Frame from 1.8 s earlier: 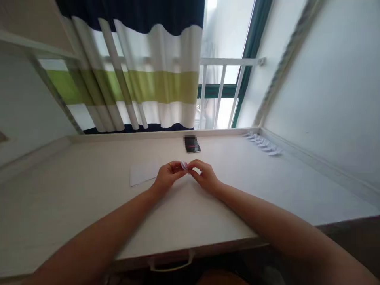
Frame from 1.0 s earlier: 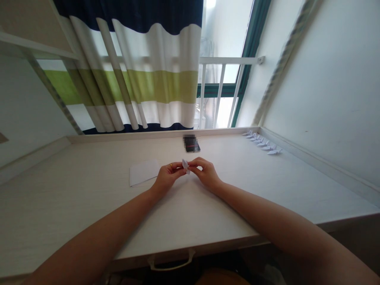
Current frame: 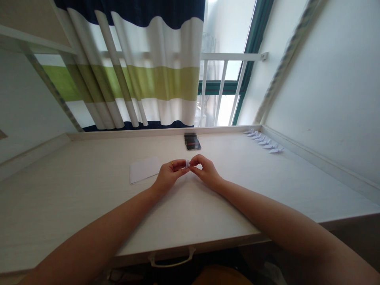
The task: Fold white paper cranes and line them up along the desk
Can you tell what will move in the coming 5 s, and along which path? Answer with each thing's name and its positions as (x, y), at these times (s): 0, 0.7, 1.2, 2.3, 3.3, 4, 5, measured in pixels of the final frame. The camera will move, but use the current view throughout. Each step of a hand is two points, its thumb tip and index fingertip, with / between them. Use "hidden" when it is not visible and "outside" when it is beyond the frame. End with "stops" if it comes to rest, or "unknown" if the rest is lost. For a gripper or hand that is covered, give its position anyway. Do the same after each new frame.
left hand: (190, 169)/(189, 162) (190, 169)/(186, 162) (190, 170)/(182, 166) (188, 166)/(184, 164) (188, 166)/(185, 166) (187, 164)/(182, 161) (188, 165)/(185, 163)

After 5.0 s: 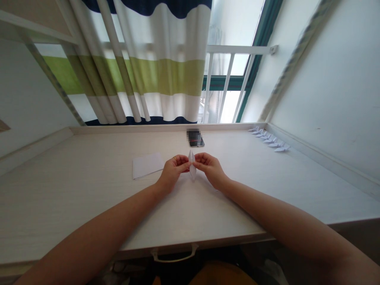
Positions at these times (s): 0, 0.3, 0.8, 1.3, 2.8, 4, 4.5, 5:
left hand: (192, 162)/(189, 160) (194, 162)/(190, 161) (193, 161)/(190, 160) (192, 160)/(190, 161) (194, 169)/(193, 163) (193, 162)/(188, 162) stops

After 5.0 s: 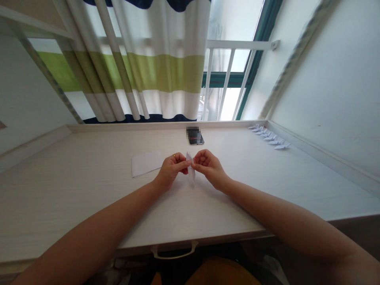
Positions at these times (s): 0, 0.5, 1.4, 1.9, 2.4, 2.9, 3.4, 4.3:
partly folded white paper crane: (191, 167) (191, 170) (190, 159) (190, 164) (192, 166) (195, 164) (194, 158) (194, 157)
left hand: (192, 161)/(185, 164) (192, 158)/(186, 163) (195, 159)/(195, 164) (190, 157)/(190, 159) (192, 159)/(188, 158) (192, 165)/(190, 158) (195, 167)/(190, 165) (193, 159)/(189, 160)
right hand: (191, 165)/(198, 159) (190, 167)/(195, 158) (193, 164)/(195, 165) (199, 164)/(189, 162) (197, 166)/(191, 164) (196, 165)/(194, 162) (196, 163)/(200, 165) (195, 159)/(199, 159)

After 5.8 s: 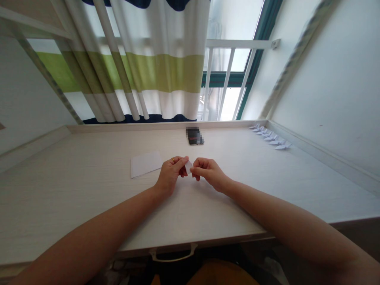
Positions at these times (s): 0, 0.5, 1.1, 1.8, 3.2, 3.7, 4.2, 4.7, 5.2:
partly folded white paper crane: (189, 166) (188, 164) (193, 158) stops
left hand: (189, 157)/(187, 166) (184, 152)/(187, 164) (195, 162)/(197, 158) (193, 161)/(190, 161) (191, 160)/(186, 158) (192, 161)/(188, 155) (193, 162)/(189, 156) (192, 164)/(190, 159) (190, 165)/(193, 162)
right hand: (190, 169)/(196, 172) (190, 169)/(196, 172) (195, 164)/(200, 169) (193, 165)/(196, 161) (194, 161)/(199, 158) (195, 161)/(199, 158) (195, 161)/(199, 156) (195, 166)/(196, 160) (197, 166)/(198, 163)

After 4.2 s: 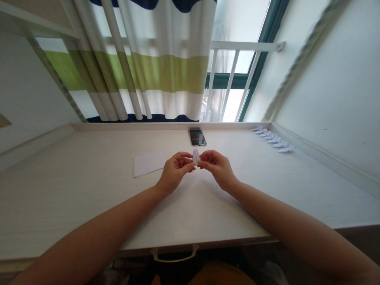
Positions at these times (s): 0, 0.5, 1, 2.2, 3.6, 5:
partly folded white paper crane: (196, 158) (196, 159) (197, 159) (197, 160) (196, 165) (196, 166)
left hand: (196, 163)/(192, 157) (195, 165)/(193, 159) (194, 166)/(196, 163) (196, 163)/(192, 158) (200, 165)/(194, 167) (199, 167)/(194, 170)
right hand: (198, 162)/(202, 157) (198, 166)/(200, 161) (200, 167)/(201, 164) (198, 165)/(204, 160) (197, 165)/(201, 158) (196, 167)/(205, 175)

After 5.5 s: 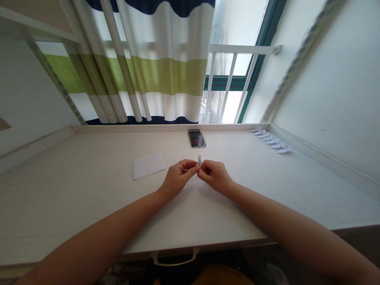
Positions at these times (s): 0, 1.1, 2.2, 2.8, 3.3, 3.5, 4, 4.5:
left hand: (198, 167)/(197, 165) (197, 168)/(192, 160) (196, 169)/(194, 164) (196, 167)/(193, 164) (195, 170)/(196, 167) (196, 168)/(195, 168) (197, 169)/(191, 166) (197, 167)/(185, 162)
right hand: (198, 170)/(205, 175) (197, 168)/(200, 160) (198, 168)/(202, 159) (197, 167)/(197, 164) (201, 169)/(200, 167) stops

